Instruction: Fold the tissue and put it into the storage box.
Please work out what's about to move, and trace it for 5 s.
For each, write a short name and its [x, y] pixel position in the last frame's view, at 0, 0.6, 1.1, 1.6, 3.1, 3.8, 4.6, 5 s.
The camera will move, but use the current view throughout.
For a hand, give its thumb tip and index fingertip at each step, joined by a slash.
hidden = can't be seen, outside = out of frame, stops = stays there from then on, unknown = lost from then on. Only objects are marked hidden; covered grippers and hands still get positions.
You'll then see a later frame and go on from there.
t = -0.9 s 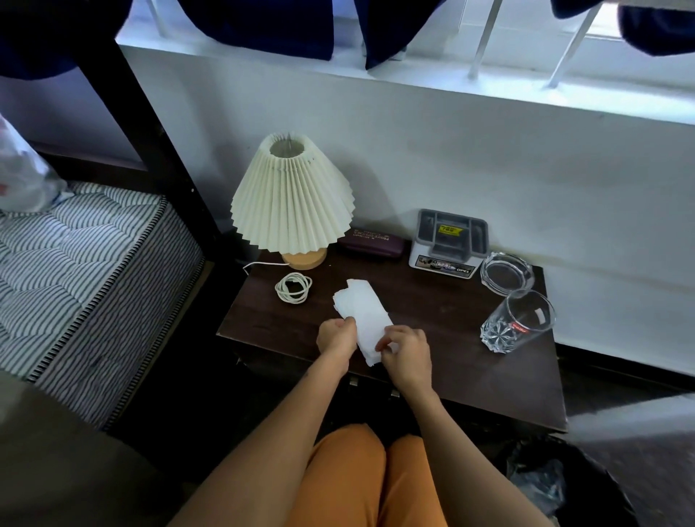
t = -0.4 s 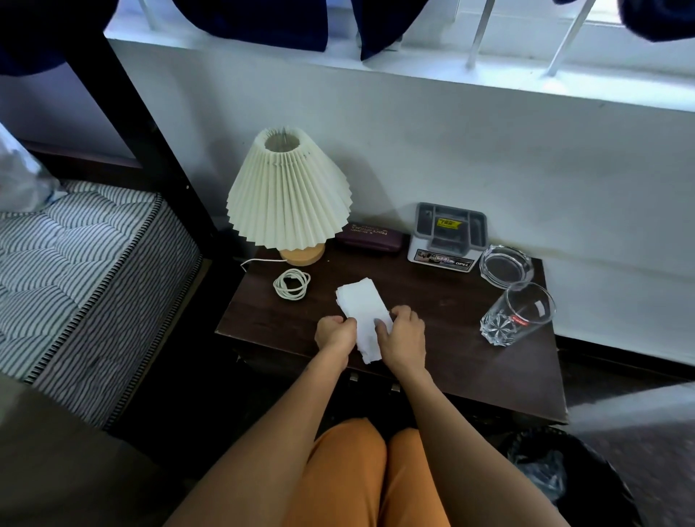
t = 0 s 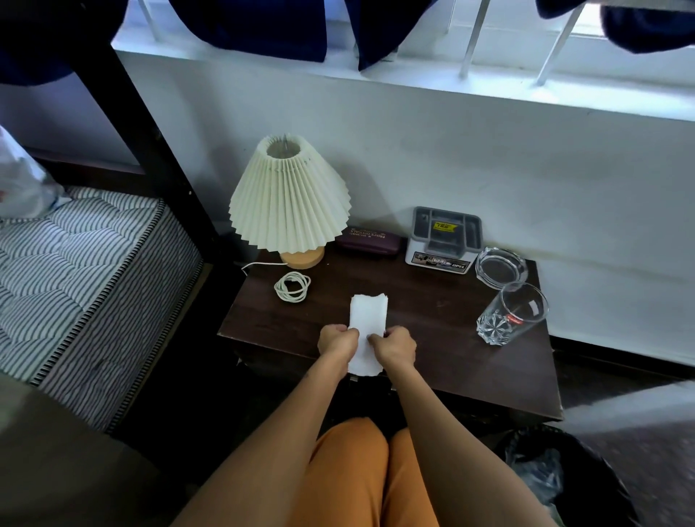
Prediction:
white paper tissue: [367, 331] [385, 283] [388, 251] [408, 280] [394, 285] [449, 249] [476, 220] [473, 221]
left hand: [352, 335]/[349, 333] [386, 282]/[380, 288] [390, 287]/[388, 263] [397, 283]/[400, 270] [382, 295]/[383, 283] [400, 281]/[398, 251] [441, 244]/[437, 223] [440, 250]/[436, 231]
right hand: [372, 336]/[379, 338] [398, 301]/[391, 310] [426, 274]/[405, 280] [423, 292]/[417, 282] [392, 284]/[413, 287] [465, 265]/[455, 251] [487, 234]/[480, 224] [477, 233]/[475, 227]

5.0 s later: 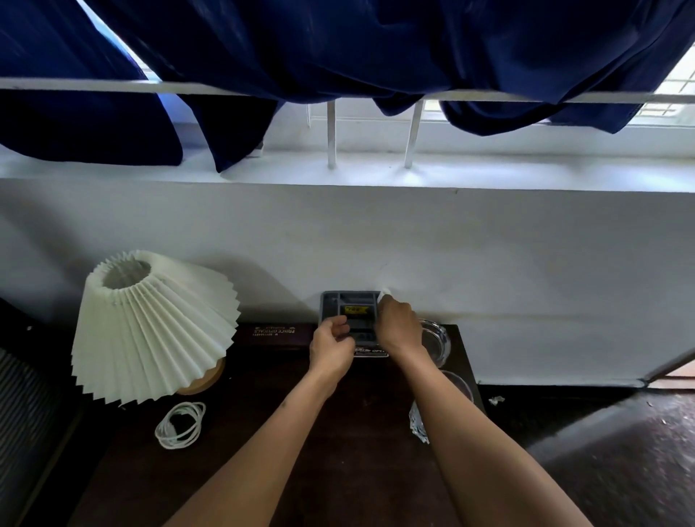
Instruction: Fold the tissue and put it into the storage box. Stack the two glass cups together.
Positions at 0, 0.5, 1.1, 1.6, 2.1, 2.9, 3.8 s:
tall clear drinking glass: [440, 405] [440, 405] [440, 405] [440, 405] [439, 406] [436, 329] [432, 327]
left hand: [350, 343]/[344, 319] [351, 347]/[345, 322] [358, 357]/[351, 337] [407, 385]/[409, 390] [419, 388]/[423, 387] [415, 321]/[420, 320] [407, 304]/[423, 315]
right hand: [387, 315]/[385, 307] [383, 324]/[386, 318] [408, 322]/[402, 316] [469, 375]/[472, 379] [426, 415]/[455, 388] [421, 340]/[455, 318] [421, 327]/[446, 313]

